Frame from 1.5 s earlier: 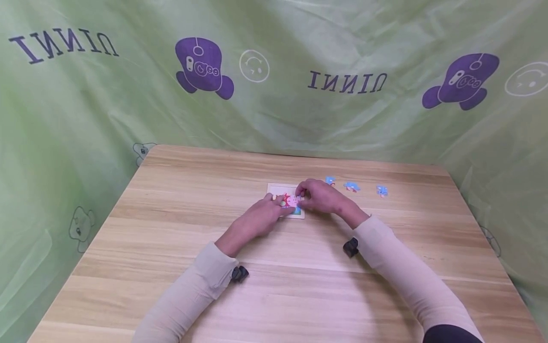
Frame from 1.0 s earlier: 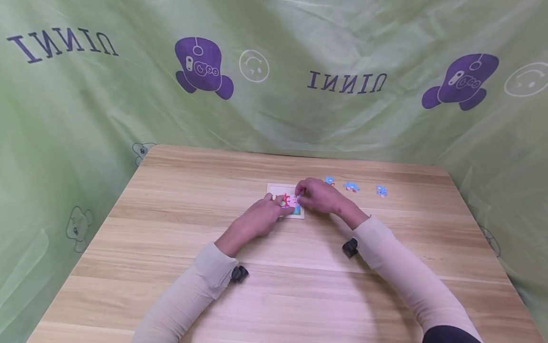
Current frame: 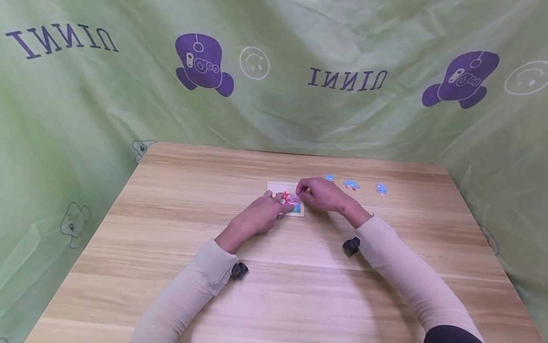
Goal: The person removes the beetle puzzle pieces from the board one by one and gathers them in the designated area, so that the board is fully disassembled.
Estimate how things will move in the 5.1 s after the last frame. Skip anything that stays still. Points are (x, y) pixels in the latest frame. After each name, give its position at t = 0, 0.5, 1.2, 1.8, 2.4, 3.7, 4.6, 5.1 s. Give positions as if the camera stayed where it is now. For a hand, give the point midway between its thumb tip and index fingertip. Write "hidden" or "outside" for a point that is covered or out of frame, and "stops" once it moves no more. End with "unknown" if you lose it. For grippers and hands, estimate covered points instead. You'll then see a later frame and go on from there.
pink puzzle piece: (293, 199) (293, 199) (295, 196) (311, 196) (345, 199) (381, 202) (380, 204) hidden
right hand: (299, 195) (298, 195) (301, 192) (317, 192) (352, 197) (388, 201) (387, 199) (375, 197)

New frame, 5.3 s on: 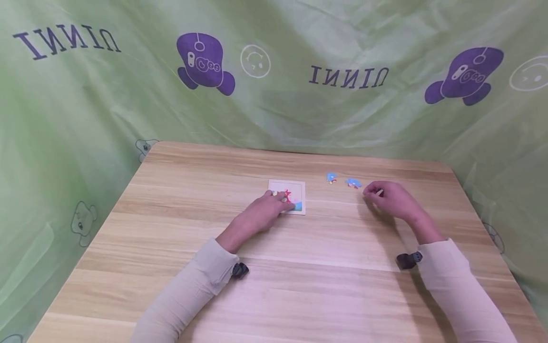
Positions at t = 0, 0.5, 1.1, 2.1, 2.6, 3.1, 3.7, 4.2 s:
right hand: (367, 196) (336, 196) (300, 191) (289, 196) (289, 197) (290, 196) (288, 189) (293, 187)

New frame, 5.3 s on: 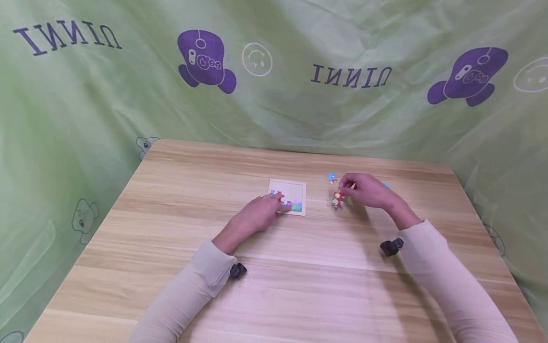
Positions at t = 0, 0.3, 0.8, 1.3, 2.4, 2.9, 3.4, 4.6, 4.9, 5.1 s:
red and yellow puzzle piece: (337, 200) (347, 201) (354, 199) (353, 199) hidden hidden (353, 197) stops
left hand: (285, 211) (284, 211) (285, 212) (285, 212) (287, 214) (289, 215) (290, 221) stops
right hand: (342, 192) (351, 193) (358, 193) (358, 193) (335, 195) (311, 193) (290, 190) (281, 196) stops

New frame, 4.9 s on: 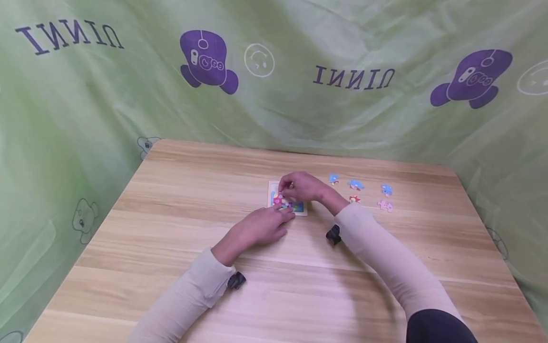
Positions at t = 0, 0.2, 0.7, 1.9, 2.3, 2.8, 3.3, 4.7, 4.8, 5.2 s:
blue and red puzzle piece: (277, 197) (277, 197) (277, 198) (294, 191) (308, 192) (323, 193) (328, 196) hidden hidden hidden
right hand: (283, 194) (282, 193) (282, 194) (298, 188) (313, 189) (330, 191) (335, 193) (325, 199) (320, 201) (305, 202)

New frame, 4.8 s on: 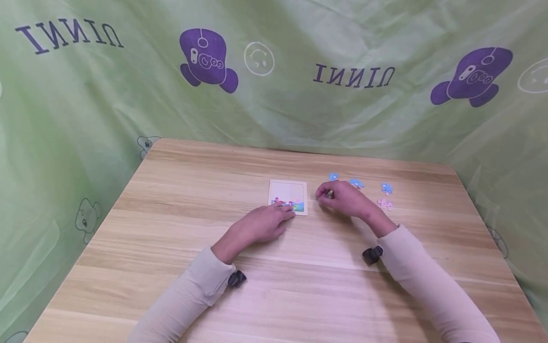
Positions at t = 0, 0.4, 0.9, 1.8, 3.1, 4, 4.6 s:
blue and green puzzle piece: (299, 207) (299, 207) (298, 205) (298, 205) (303, 205) (344, 210) (372, 220)
right hand: (320, 200) (305, 201) (298, 206) (299, 206) (306, 197) (348, 203) (377, 214)

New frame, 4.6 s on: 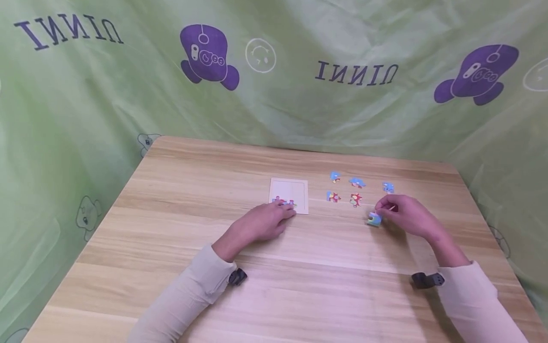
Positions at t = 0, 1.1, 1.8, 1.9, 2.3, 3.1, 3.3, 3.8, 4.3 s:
blue and green puzzle piece: (373, 219) (387, 221) stops
left hand: (291, 219) (291, 218) (291, 219) (291, 219) (290, 219) (284, 217) (279, 206) (276, 199) (275, 198)
right hand: (378, 213) (390, 215) (383, 213) (379, 212) (364, 213) (329, 209) (316, 205) (298, 203) (293, 205)

